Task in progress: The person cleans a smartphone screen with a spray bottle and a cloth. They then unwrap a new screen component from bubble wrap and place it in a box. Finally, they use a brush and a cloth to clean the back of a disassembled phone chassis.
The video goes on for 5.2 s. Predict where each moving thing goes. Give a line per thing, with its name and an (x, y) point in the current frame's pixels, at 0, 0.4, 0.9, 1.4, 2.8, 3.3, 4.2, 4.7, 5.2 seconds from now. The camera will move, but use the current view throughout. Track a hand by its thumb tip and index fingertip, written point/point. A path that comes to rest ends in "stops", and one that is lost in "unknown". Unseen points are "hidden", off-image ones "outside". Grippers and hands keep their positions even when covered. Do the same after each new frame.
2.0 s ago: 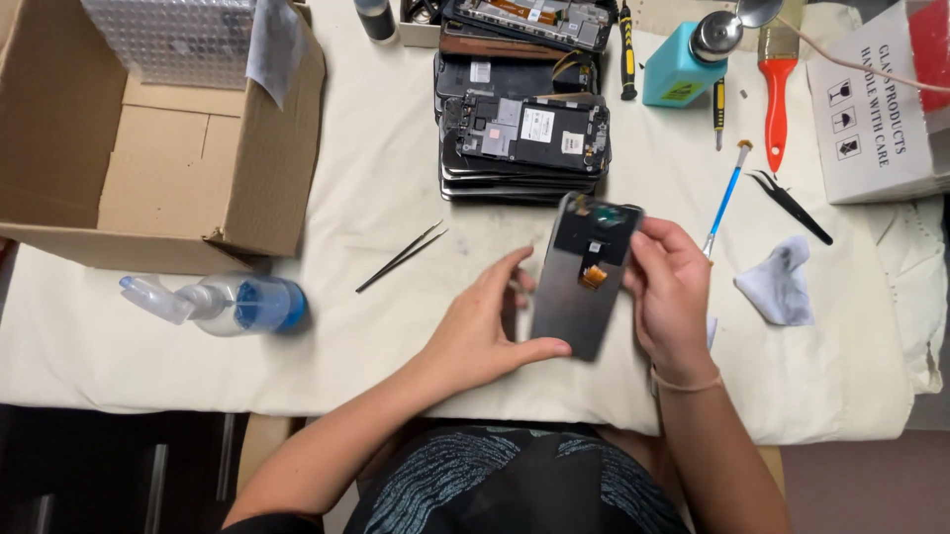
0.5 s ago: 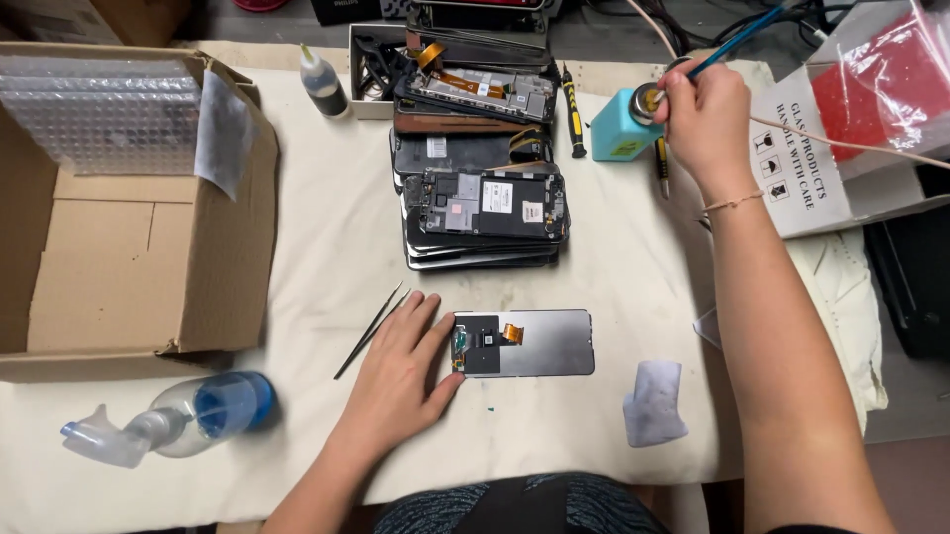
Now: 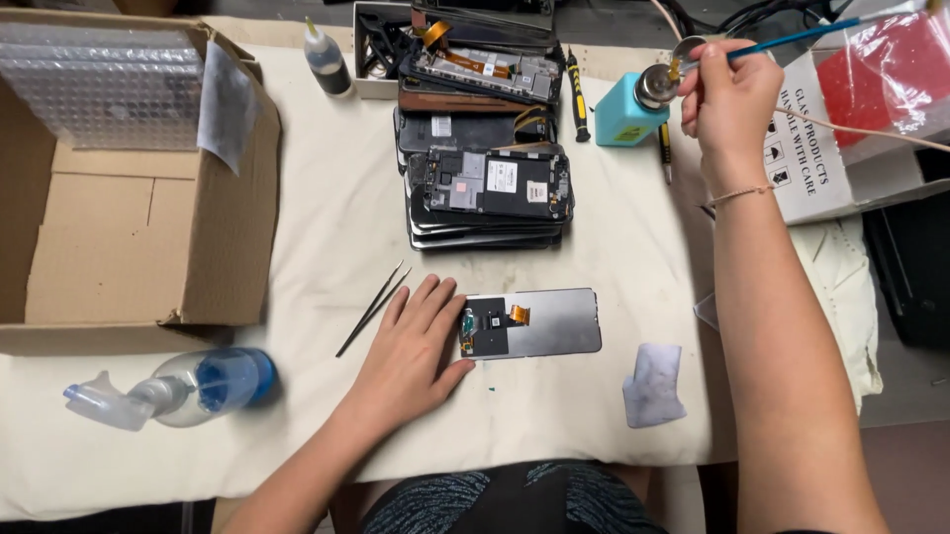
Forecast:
phone screen panel with orange flex cable: (530, 323) (530, 323) (519, 332) (517, 325) (517, 330) (509, 336) stops
blue double-ended brush: (779, 42) (711, 276) (663, 311) (673, 307) (625, 295) (599, 295) (527, 305) (515, 289) (526, 308)
left hand: (474, 364)/(464, 299) (527, 340)/(524, 313) (484, 335)/(490, 315) (425, 330)/(426, 329) (430, 322)/(429, 317) (431, 323)/(429, 320) (428, 323)/(430, 321) (425, 328)/(435, 323) (424, 329)/(438, 319)
right hand: (707, 53)/(686, 65) (656, 263)/(625, 277) (618, 296)/(593, 298) (619, 293)/(597, 297) (569, 293)/(558, 305) (545, 298)/(535, 311) (482, 304)/(475, 317) (467, 294)/(461, 307) (478, 311)/(471, 324)

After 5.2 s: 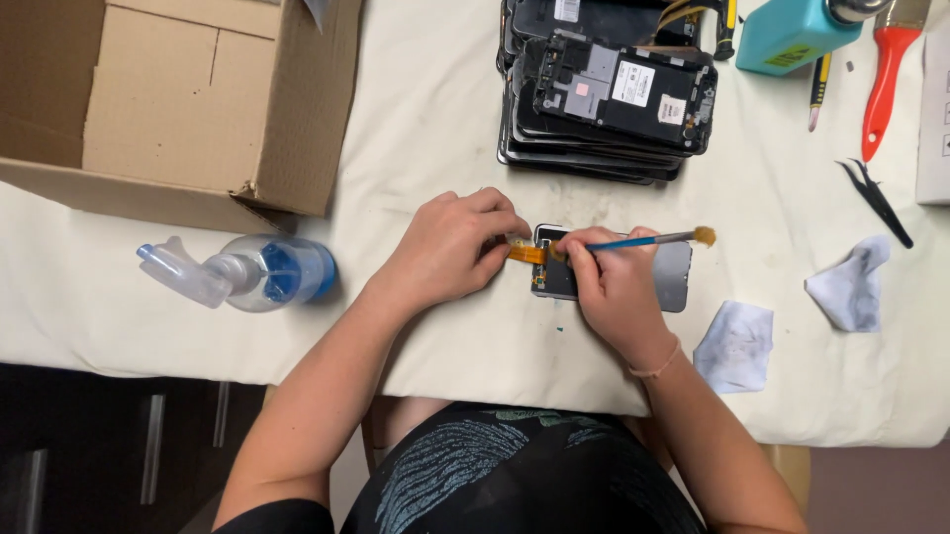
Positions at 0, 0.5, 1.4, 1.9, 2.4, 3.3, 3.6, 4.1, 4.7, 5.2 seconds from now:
blue double-ended brush: (632, 243) (637, 253) (674, 267) (700, 277) (736, 271) (778, 256) (793, 270) (624, 304) (755, 294) (762, 306)
left hand: (504, 248)/(521, 240) (503, 252)/(522, 254) (504, 253)/(521, 254) (505, 253)/(522, 249) (506, 255)/(524, 247) (505, 256)/(522, 249) (517, 269)/(521, 256) (522, 267)/(524, 251) (521, 258)/(529, 240) (519, 250)/(527, 231)
right hand: (570, 238)/(557, 251) (575, 247)/(564, 258) (600, 263)/(589, 276) (625, 276)/(614, 290) (657, 276)/(643, 290) (703, 258)/(685, 273) (713, 261)/(680, 269) (560, 290)/(549, 297) (695, 280)/(675, 291) (701, 284)/(684, 298)

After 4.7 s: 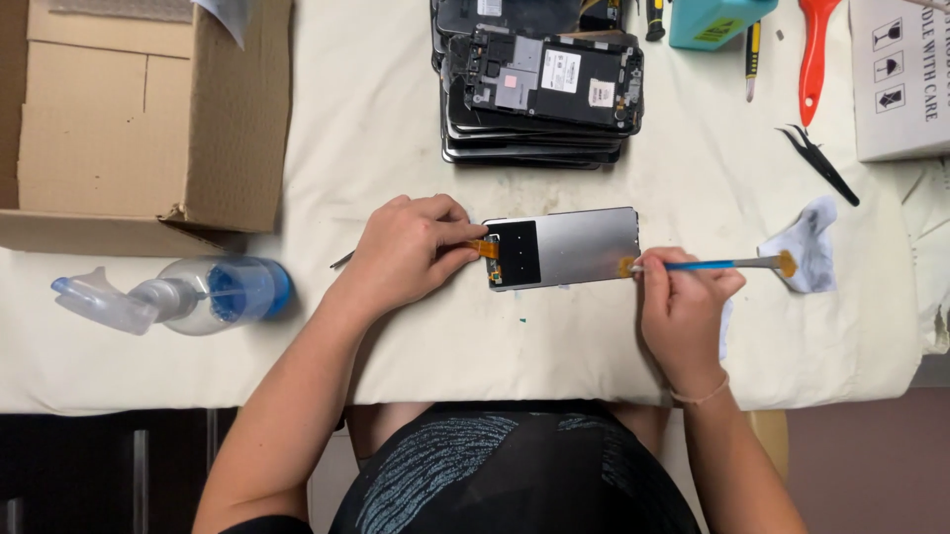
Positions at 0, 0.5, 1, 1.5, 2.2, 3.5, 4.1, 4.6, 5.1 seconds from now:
blue double-ended brush: (707, 266) (713, 277) (709, 267) (919, 32) outside (586, 209) (584, 230) (625, 204) (678, 210)
right hand: (648, 257)/(632, 271) (654, 261)/(641, 276) (649, 249)/(635, 264) (836, 15)/(818, 33) outside (540, 210)/(530, 219) (538, 234)/(529, 237) (573, 212)/(565, 216) (627, 214)/(615, 218)

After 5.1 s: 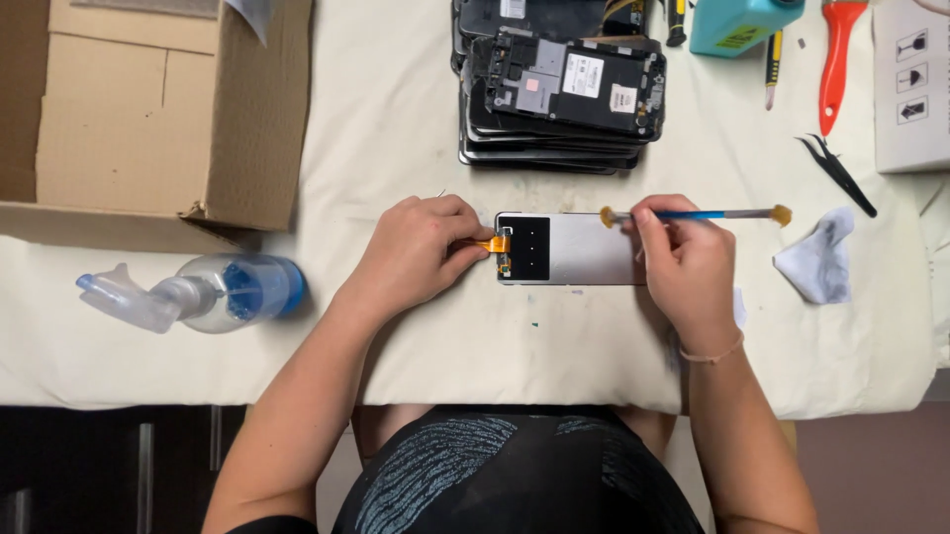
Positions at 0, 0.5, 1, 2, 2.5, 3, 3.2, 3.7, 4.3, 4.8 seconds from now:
blue double-ended brush: (696, 215) (716, 237) (698, 256) (738, 232) stops
flat stained white cloth: (739, 309) (739, 309) (739, 309) (739, 309) (778, 338) (871, 318) stops
crumpled stained white cloth: (818, 260) (818, 260) (818, 260) (818, 260) (818, 260) (822, 239) (790, 211) (533, 234) (545, 261) (528, 242)
right hand: (645, 219)/(633, 222) (674, 232)/(665, 235) (648, 256)/(637, 260) (765, 260)/(777, 273) (801, 350)/(817, 356) (794, 263)/(849, 225) (761, 260)/(778, 215) (533, 297)/(527, 235) (534, 313)/(523, 240) (523, 301)/(501, 215)

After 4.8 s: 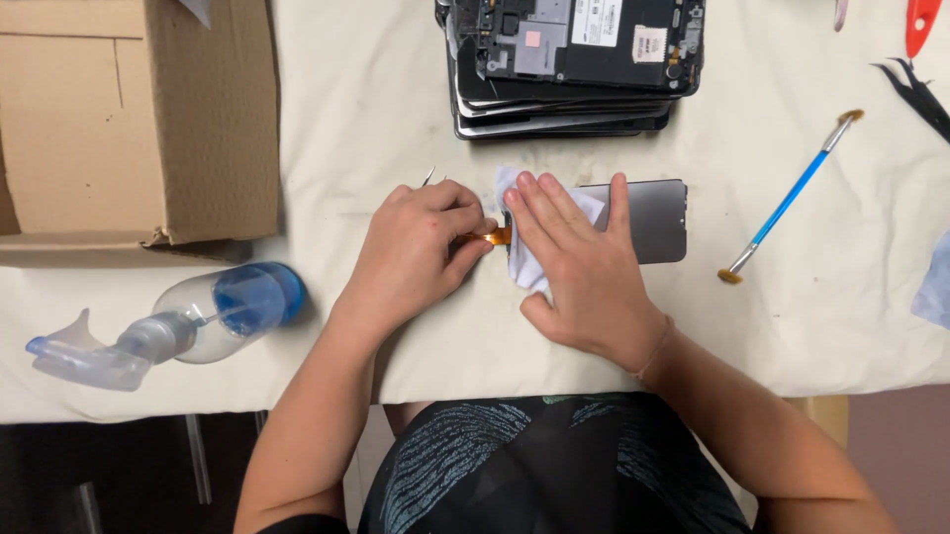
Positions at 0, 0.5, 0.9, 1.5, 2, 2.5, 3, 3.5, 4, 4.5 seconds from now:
crumpled stained white cloth: (540, 227) (544, 255) (597, 207) (566, 230) (590, 254) (536, 245) (530, 243) (562, 217) (573, 285) (614, 264)
right hand: (540, 291)/(508, 199) (538, 315)/(524, 216) (579, 232)/(614, 182) (567, 249)/(544, 205) (592, 282)/(567, 234) (544, 255)/(531, 208) (540, 242)/(529, 205) (555, 244)/(554, 192) (560, 288)/(553, 244) (603, 277)/(601, 233)

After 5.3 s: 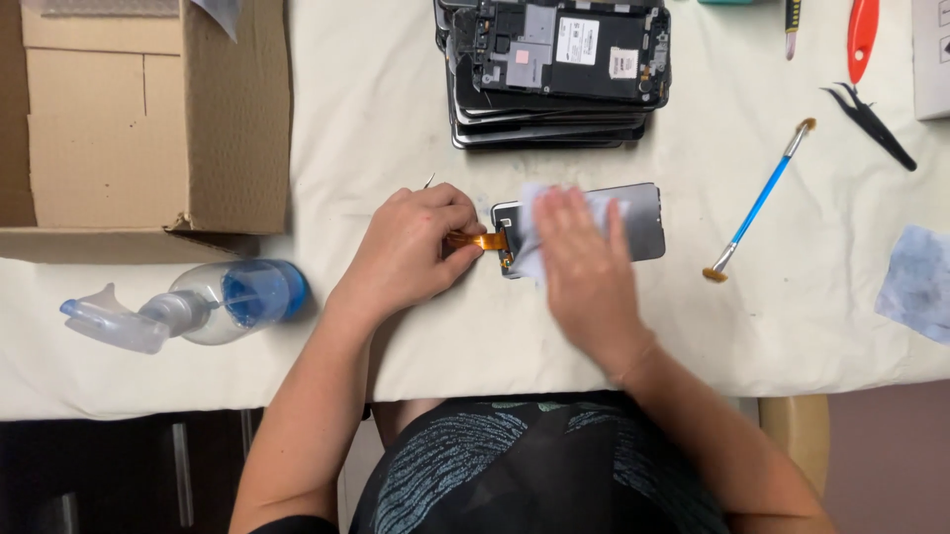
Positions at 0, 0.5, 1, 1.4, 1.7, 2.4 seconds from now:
crumpled stained white cloth: (554, 230) (548, 222) (551, 265) (545, 232) (616, 216) (805, 238)
left hand: (475, 250)/(471, 241) (474, 250)/(471, 241) (473, 251)/(469, 241) (470, 254)/(471, 238) (459, 262)/(460, 234) (552, 257)/(554, 208)
right hand: (553, 246)/(544, 205) (537, 247)/(532, 198) (535, 284)/(522, 236) (521, 266)/(513, 215) (578, 244)/(574, 197) (786, 231)/(801, 222)

